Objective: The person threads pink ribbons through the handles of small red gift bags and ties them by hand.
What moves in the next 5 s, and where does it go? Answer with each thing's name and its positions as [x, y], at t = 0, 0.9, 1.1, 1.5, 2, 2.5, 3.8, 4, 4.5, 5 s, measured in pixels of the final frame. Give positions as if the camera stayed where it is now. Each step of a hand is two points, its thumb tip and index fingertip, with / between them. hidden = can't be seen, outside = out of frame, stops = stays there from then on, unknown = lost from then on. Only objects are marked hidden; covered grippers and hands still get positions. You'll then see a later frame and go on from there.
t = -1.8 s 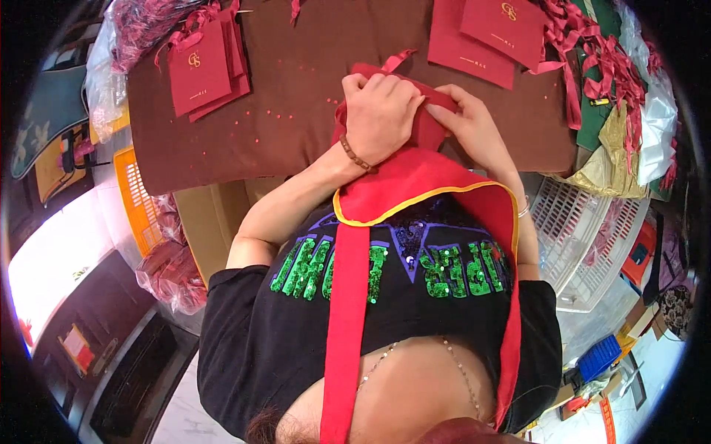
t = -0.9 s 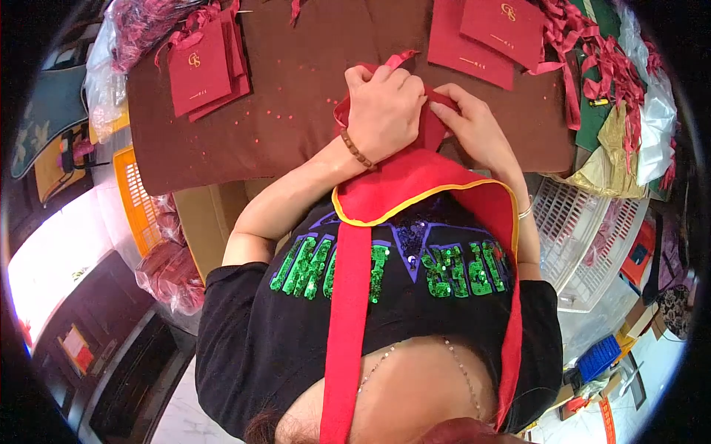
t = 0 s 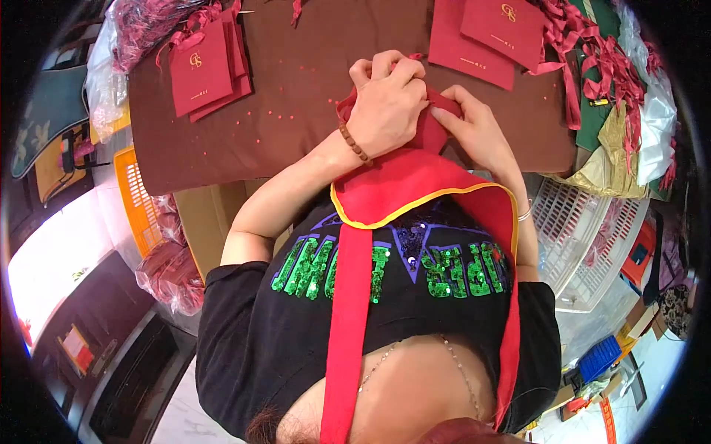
red gift bag with gold logo: [411, 115] [411, 117] [411, 117] [411, 117] [404, 117] [409, 117] [403, 110] [404, 114] [382, 125] [370, 125]
pink ribbon: [342, 107] [341, 107] [341, 107] [340, 108] [332, 103] [335, 103] [346, 102] [340, 106] [378, 126] [367, 142]
left hand: [421, 101]/[422, 96] [422, 98]/[421, 92] [423, 101]/[423, 96] [419, 92]/[417, 90] [408, 102]/[408, 95] [420, 101]/[419, 99] [427, 102]/[428, 98] [419, 103]/[422, 100] [405, 85]/[407, 64] [407, 28]/[408, 20]
right hand: [436, 111]/[442, 102] [437, 112]/[437, 104] [438, 112]/[437, 105] [444, 111]/[436, 99] [440, 104]/[429, 95] [439, 108]/[428, 97] [438, 112]/[440, 105] [437, 109]/[437, 98] [423, 111]/[419, 96] [413, 114]/[413, 104]

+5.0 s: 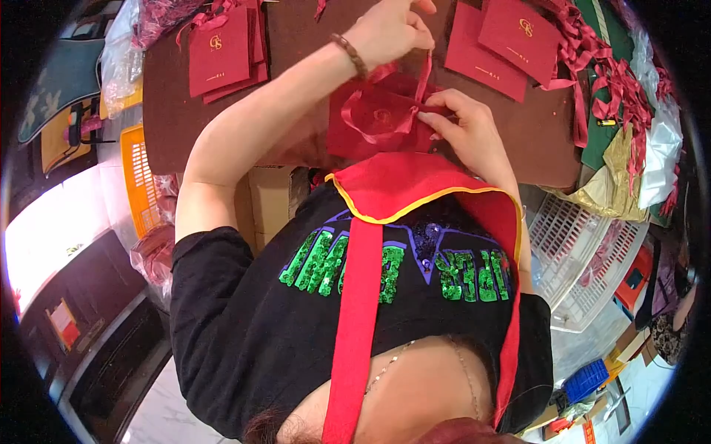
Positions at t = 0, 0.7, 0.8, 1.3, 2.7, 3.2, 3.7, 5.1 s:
red gift bag with gold logo: [383, 122] [382, 120] [381, 120] [406, 96] [437, 129] [441, 125] [427, 127] [427, 132]
pink ribbon: [380, 138] [376, 134] [378, 125] [468, 40] [435, 51] stops
pink ribbon: hidden hidden hidden hidden outside outside [237, 54] [313, 96]
left hand: [428, 33]/[430, 25] [431, 73]/[427, 80] [437, 64]/[430, 70] [382, 14]/[395, 8] [335, 14]/outside [250, 24]/outside [351, 67]/[347, 62] [412, 98]/[399, 97]
right hand: [427, 116]/[428, 106] [423, 112]/[422, 104] [422, 114]/[421, 106] [470, 98]/[480, 86] [445, 96]/[455, 88] [453, 95]/[457, 87] [434, 87]/[437, 88] [433, 97]/[427, 90]

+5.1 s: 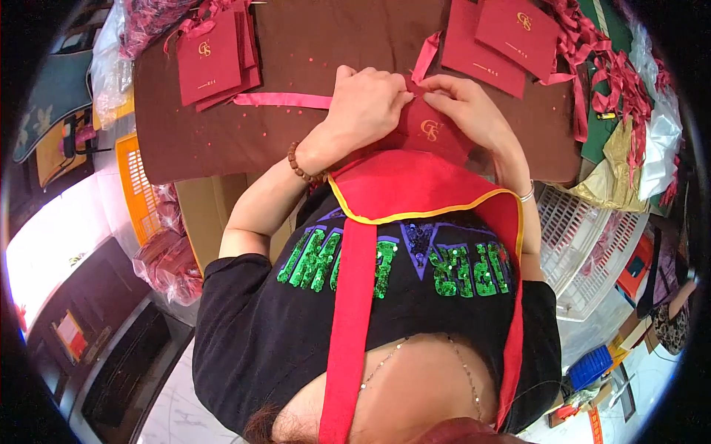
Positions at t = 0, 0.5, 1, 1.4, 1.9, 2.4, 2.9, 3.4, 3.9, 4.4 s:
red gift bag with gold logo: [424, 131] [427, 133] [426, 134] [413, 134] [409, 132] [419, 132] [422, 129] [403, 123] [408, 126] [412, 127]
pink ribbon: [306, 101] [314, 99] [312, 95] [357, 104] [360, 123] [382, 126] [386, 117] [316, 78] [382, 69] [382, 68]
left hand: [407, 97]/[394, 96] [417, 98]/[402, 96] [414, 102]/[407, 94] [410, 84]/[408, 83] [409, 45]/[405, 43] [396, 84]/[393, 81] [356, 132]/[366, 87] [236, 129]/[245, 72] [419, 106]/[415, 102] [427, 115]/[413, 116]
right hand: [429, 95]/[422, 88] [433, 100]/[424, 88] [433, 103]/[425, 92] [426, 114]/[426, 98] [419, 122]/[419, 104] [456, 121]/[462, 105] [461, 114]/[462, 106] [447, 102]/[442, 97] [450, 108]/[443, 104] [448, 114]/[441, 108]

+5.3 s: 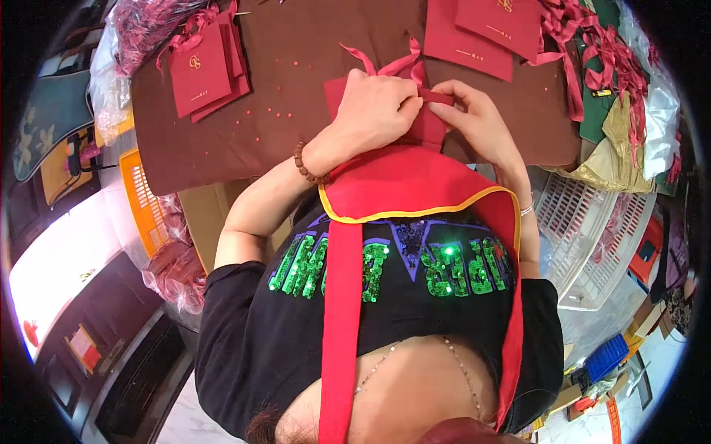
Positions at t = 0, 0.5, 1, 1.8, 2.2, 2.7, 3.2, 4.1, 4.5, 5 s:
red gift bag with gold logo: [402, 120] [405, 119] [402, 119] [399, 121] [384, 126] stops
pink ribbon: [364, 62] [366, 58] [362, 58] [348, 59] [352, 145] [355, 143] [372, 149] [387, 140] [385, 141] [380, 136]
left hand: [418, 103]/[405, 105] [414, 103]/[408, 100] [413, 105]/[405, 103] [421, 99]/[415, 93] [414, 97]/[403, 101] [415, 89]/[408, 100] [421, 89]/[414, 96] [412, 33]/[409, 48] [364, 60]/[366, 53] [426, 61]/[407, 67]
right hand: [434, 107]/[428, 96] [436, 106]/[437, 93] [434, 108]/[432, 100] [432, 114]/[430, 102] [426, 113]/[430, 99] [414, 113]/[432, 95] [423, 108]/[433, 94] [426, 113]/[429, 103] [428, 113]/[430, 102] [422, 113]/[425, 99]

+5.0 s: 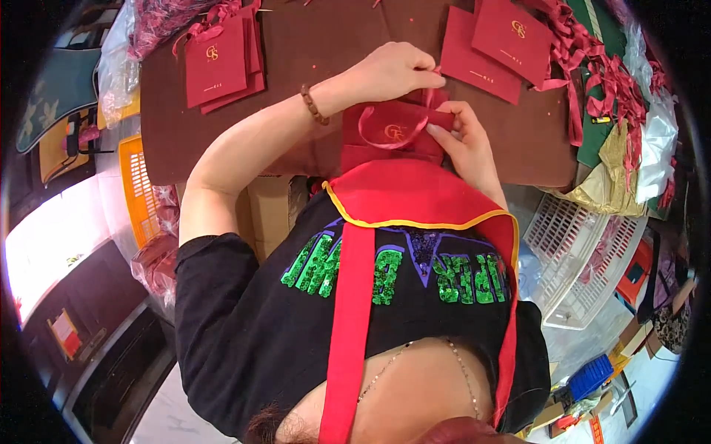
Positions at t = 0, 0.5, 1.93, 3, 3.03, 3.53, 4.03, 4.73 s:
red gift bag with gold logo: [393, 135] [412, 95] [210, 58] stops
red gift bag with gold logo: [349, 99] [349, 99] [390, 120] [398, 126] [399, 126] [398, 131] [405, 127] [405, 131]
pink ribbon: [391, 145] [447, 62] [196, 37] stops
pink ribbon: hidden hidden hidden [316, 40] [316, 39] [318, 40] [333, 60] [340, 58]
left hand: [440, 79]/[422, 83] [361, 4]/outside [319, 71]/[325, 59] [308, 91]/[309, 80] [308, 93]/[308, 81] [343, 87]/[341, 80] [362, 111]/[365, 101] [388, 102]/[386, 100]
right hand: [431, 127]/[435, 114] [456, 102]/[467, 85] [421, 91]/[420, 76] [410, 105]/[421, 96] [410, 105]/[420, 95] [415, 106]/[418, 97] [416, 96]/[414, 99] [411, 101]/[401, 97]

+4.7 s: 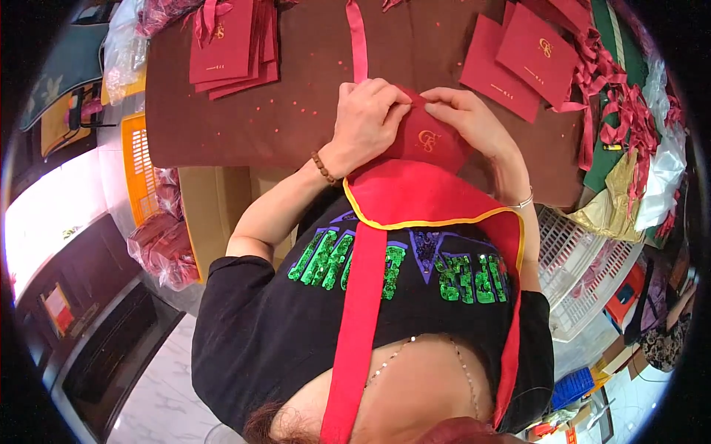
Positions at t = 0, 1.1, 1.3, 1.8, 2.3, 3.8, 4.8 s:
red gift bag with gold logo: [420, 140] [419, 140] [419, 140] [414, 143] [403, 144] [420, 139] [419, 127]
pink ribbon: [359, 55] [359, 51] [360, 48] [360, 43] [355, 97] [434, 86] [353, 98]
left hand: [405, 107]/[403, 104] [404, 102]/[399, 100] [408, 106]/[406, 103] [407, 87]/[403, 85] [397, 119]/[394, 119] [426, 103]/[429, 99] [431, 114]/[423, 110]
right hand: [428, 108]/[417, 102] [429, 112]/[415, 101] [430, 112]/[418, 101] [424, 118]/[426, 104] [416, 129]/[418, 117] [463, 132]/[459, 135] [441, 127]/[442, 120]

